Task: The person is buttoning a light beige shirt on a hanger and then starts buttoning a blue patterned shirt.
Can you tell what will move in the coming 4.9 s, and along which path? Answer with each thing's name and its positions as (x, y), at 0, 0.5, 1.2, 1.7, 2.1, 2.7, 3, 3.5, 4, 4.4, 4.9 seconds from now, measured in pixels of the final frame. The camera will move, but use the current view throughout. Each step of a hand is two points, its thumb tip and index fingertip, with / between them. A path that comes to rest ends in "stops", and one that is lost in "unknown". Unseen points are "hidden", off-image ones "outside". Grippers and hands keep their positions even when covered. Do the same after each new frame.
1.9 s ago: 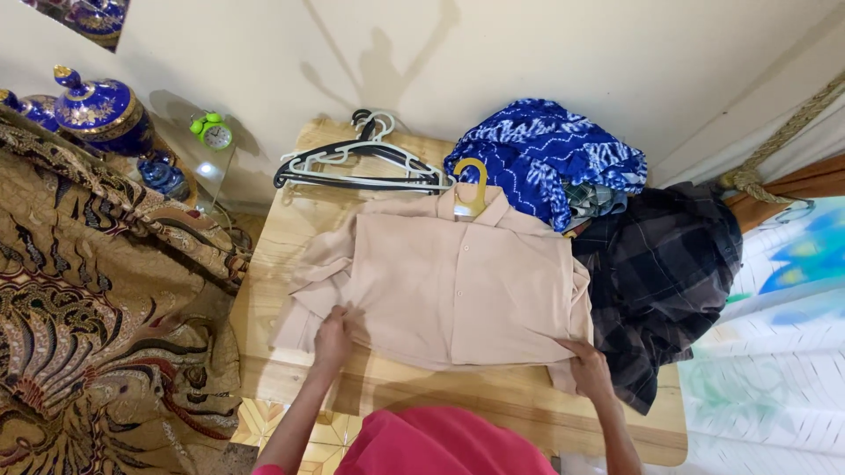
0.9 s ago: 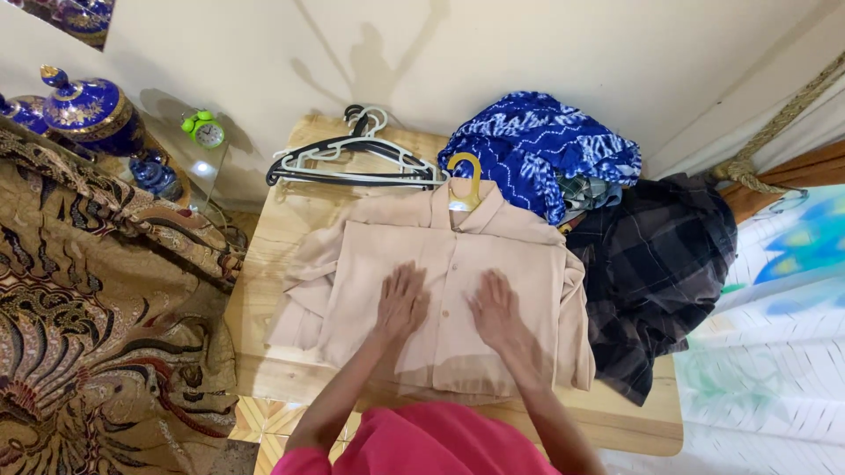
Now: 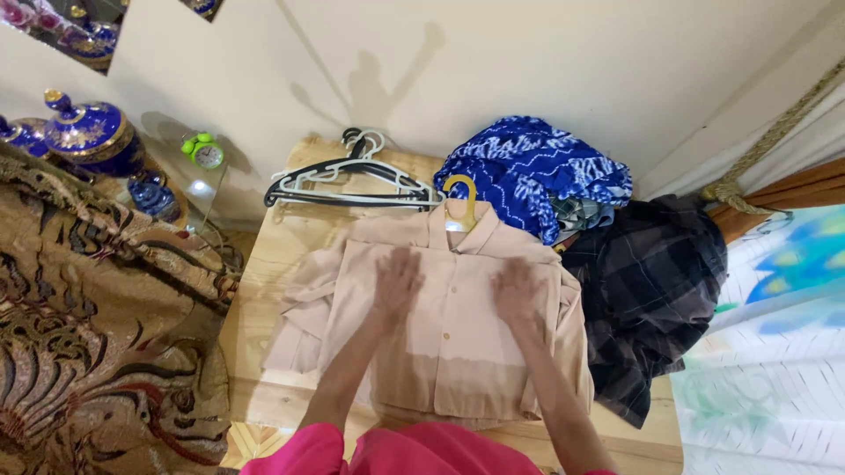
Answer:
light beige button-up shirt: (449, 317) (449, 317) (449, 317) (450, 324) (451, 324) (453, 298) (475, 242) (453, 306) (448, 320) (446, 324) (446, 330)
yellow plastic hanger: (459, 219) (459, 219) (459, 219) (459, 219) (459, 219) (469, 217) (469, 186) (461, 237) (456, 253) stops
left hand: (418, 274)/(413, 250) (405, 281)/(393, 257) (381, 300)/(370, 277) (383, 302)/(366, 277) (370, 263)/(353, 243) (364, 218)/(357, 209) (353, 197)/(350, 184) (338, 354)/(337, 354) (416, 322)/(410, 293) (388, 303)/(374, 280) (416, 272)/(420, 250)
right hand: (496, 276)/(516, 261) (509, 298)/(530, 280) (514, 332)/(532, 313) (526, 327)/(535, 316) (547, 283)/(571, 274) (569, 258)/(575, 255) (612, 231)/(615, 229) (559, 385)/(554, 376) (492, 317)/(495, 301) (491, 313)/(508, 291) (485, 285)/(493, 264)

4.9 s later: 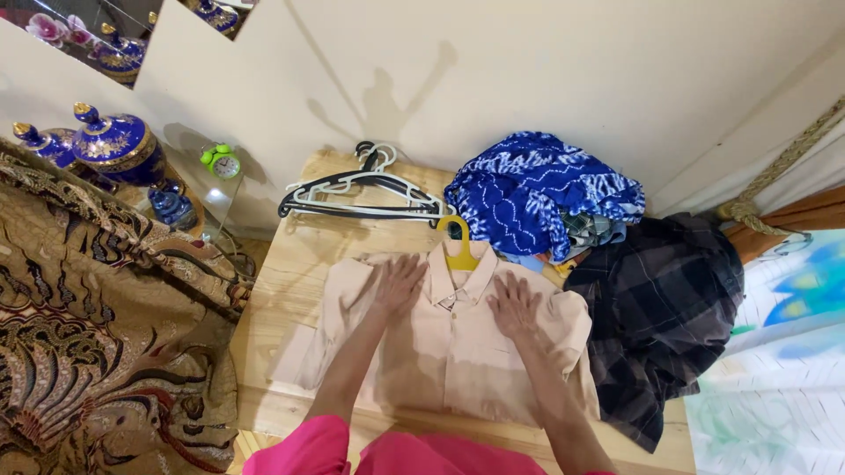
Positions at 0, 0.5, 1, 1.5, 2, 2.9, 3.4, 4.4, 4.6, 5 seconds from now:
left hand: (421, 282)/(425, 261) (381, 276)/(375, 252) (347, 283)/(333, 264) (355, 298)/(335, 276) (349, 304)/(332, 283) (382, 320)/(365, 297) (380, 321)/(363, 298) (346, 295)/(332, 291) (338, 277)/(331, 276) (349, 284)/(361, 280)
right hand: (489, 297)/(497, 276) (514, 301)/(532, 282) (524, 327)/(542, 310) (531, 342)/(551, 323) (531, 340)/(548, 320) (478, 353)/(489, 328) (503, 327)/(526, 308) (518, 317)/(530, 297) (529, 321)/(548, 304) (528, 323)/(547, 306)

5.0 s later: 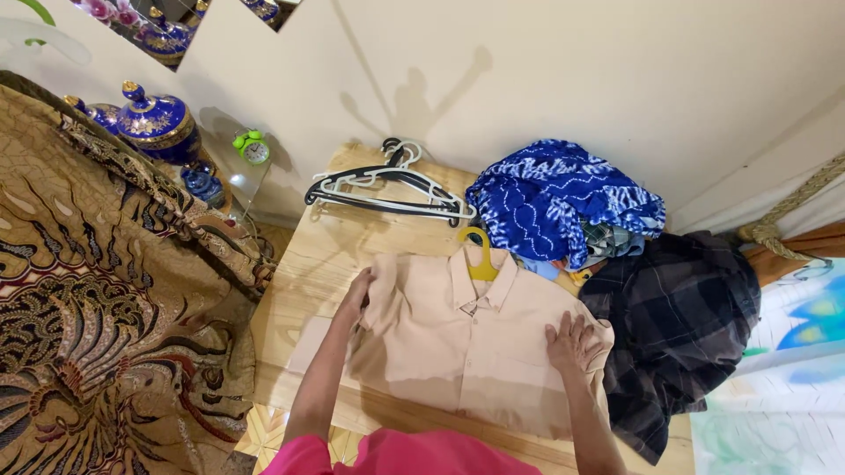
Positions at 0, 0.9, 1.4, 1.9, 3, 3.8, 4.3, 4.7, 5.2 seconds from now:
light beige button-up shirt: (469, 343) (467, 345) (472, 341) (471, 340) (471, 347) (475, 343) (496, 340) (489, 316) (486, 297)
yellow plastic hanger: (482, 270) (482, 270) (482, 270) (482, 270) (478, 285) (524, 285) (559, 278) (518, 231) (491, 203)
left hand: (373, 272)/(385, 269) (324, 230)/(325, 233) (291, 263)/(290, 267) (428, 267)/(425, 251) (449, 298)/(442, 286) (475, 290)/(469, 278) (467, 265)/(450, 252) (431, 223)/(412, 213) (416, 222)/(394, 210)
right hand: (547, 327)/(568, 312) (550, 328)/(571, 313) (593, 347)/(617, 334) (577, 352)/(598, 335) (533, 294)/(541, 279) (537, 280)/(534, 258) (595, 247)/(581, 250) (605, 276)/(614, 258) (653, 240)/(693, 192)

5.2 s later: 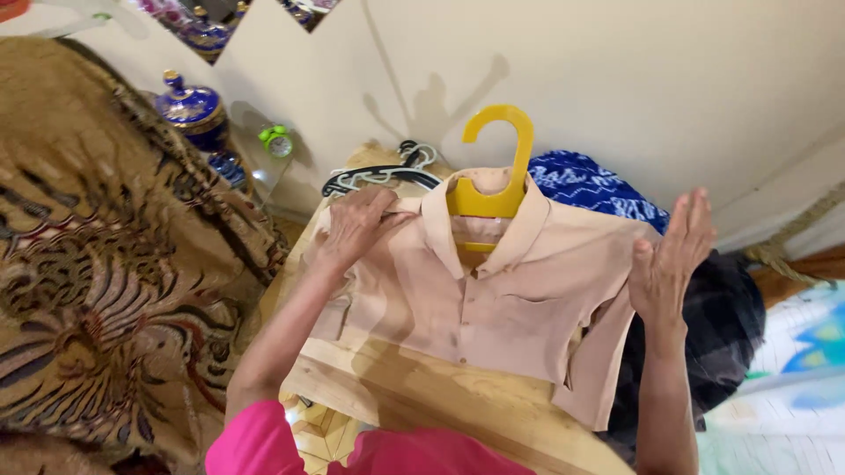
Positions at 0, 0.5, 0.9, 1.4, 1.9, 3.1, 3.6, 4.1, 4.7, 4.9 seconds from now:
light beige button-up shirt: (473, 290) (359, 290) (242, 321) (206, 327) (104, 315) (24, 301) (15, 300) (31, 300) (23, 276) outside
yellow plastic hanger: (485, 202) (342, 186) (200, 200) (109, 217) outside outside outside outside stops
left hand: (411, 215)/(391, 202) (272, 232)/(239, 229) (135, 273)/(78, 278) (42, 300)/outside outside outside outside outside (281, 269)/(279, 239) (302, 279)/(304, 245)
right hand: (635, 243)/(677, 199) (587, 200)/(611, 162) (510, 169)/(527, 132) (493, 167)/(494, 168) (477, 166)/(483, 147) (160, 181)/(128, 88) (147, 118)/(148, 34) (225, 109)/(220, 90) (327, 165)/(329, 110) (353, 180)/(358, 130)

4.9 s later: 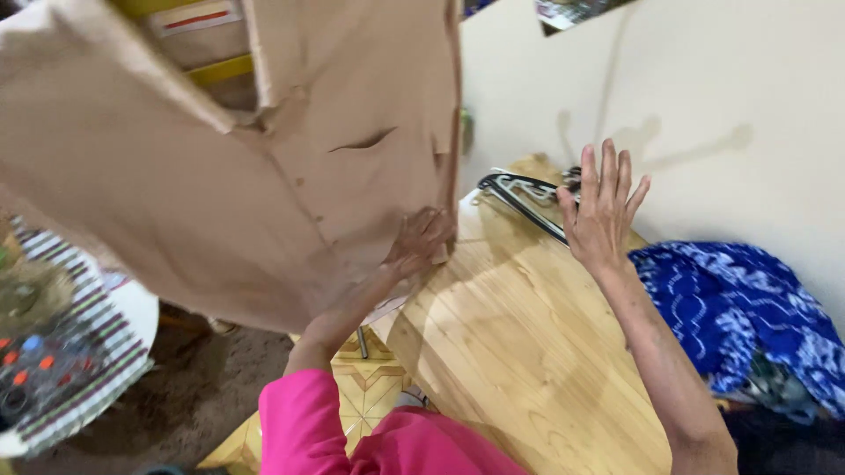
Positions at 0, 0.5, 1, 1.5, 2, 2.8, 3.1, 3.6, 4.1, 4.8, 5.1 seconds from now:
light beige button-up shirt: (271, 172) (272, 183) (276, 177) (312, 154) (399, 202) stops
blue and white patterned shirt: (733, 310) (733, 310) (733, 310) (733, 310) (733, 310) (733, 310) (735, 319) (746, 317) (627, 430) (665, 474) (637, 443)
left hand: (438, 256)/(455, 228) (446, 243)/(456, 218) (412, 243)/(420, 218) (398, 280)/(403, 256) (499, 316)/(499, 288) (514, 325)/(508, 297) (514, 328)/(509, 300) (512, 326)/(507, 299) (518, 339)/(511, 300) (550, 400)/(567, 394) (493, 410)/(486, 394)
right hand: (560, 190)/(591, 147) (589, 253)/(624, 218) (615, 267)/(653, 236) (659, 304)/(701, 276) (769, 387)/(820, 379) (768, 375)/(772, 370) (755, 359)/(771, 357) (822, 355)/(821, 353) outside outside (821, 394)/outside

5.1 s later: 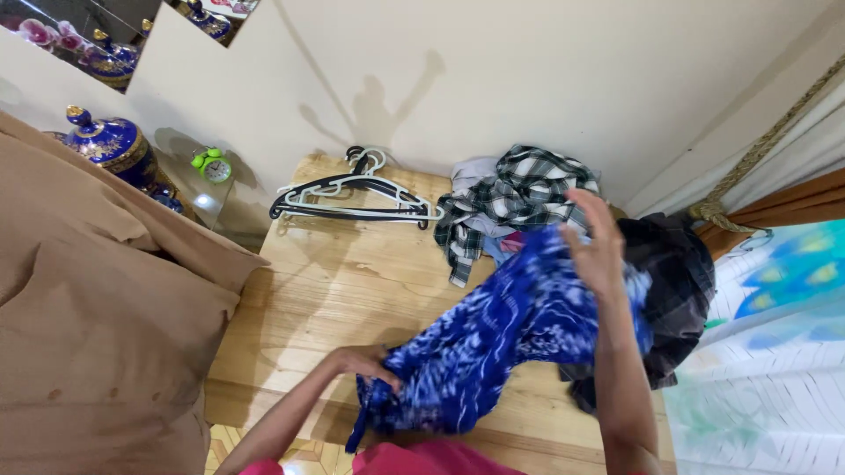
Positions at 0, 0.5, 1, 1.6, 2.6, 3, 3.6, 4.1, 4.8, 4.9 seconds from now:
blue and white patterned shirt: (495, 336) (450, 329) (425, 332) (425, 287) (435, 282) (465, 296) (460, 330) (457, 333) stops
left hand: (395, 389)/(387, 377) (308, 316)/(308, 321) (251, 273)/(262, 266) (280, 242)/(270, 226) (356, 282)/(360, 288) (332, 260)/(338, 273) (426, 314)/(419, 288) (412, 334)/(408, 308) (441, 341)/(423, 310) (458, 352)/(441, 317)
right hand: (562, 225)/(570, 195) (541, 290)/(567, 278) (573, 311)/(572, 304) (585, 280)/(587, 266) (531, 284)/(530, 282) (611, 258)/(606, 256) (511, 294)/(523, 278) (499, 341)/(512, 317) (500, 347)/(513, 323) (500, 349)/(514, 324)

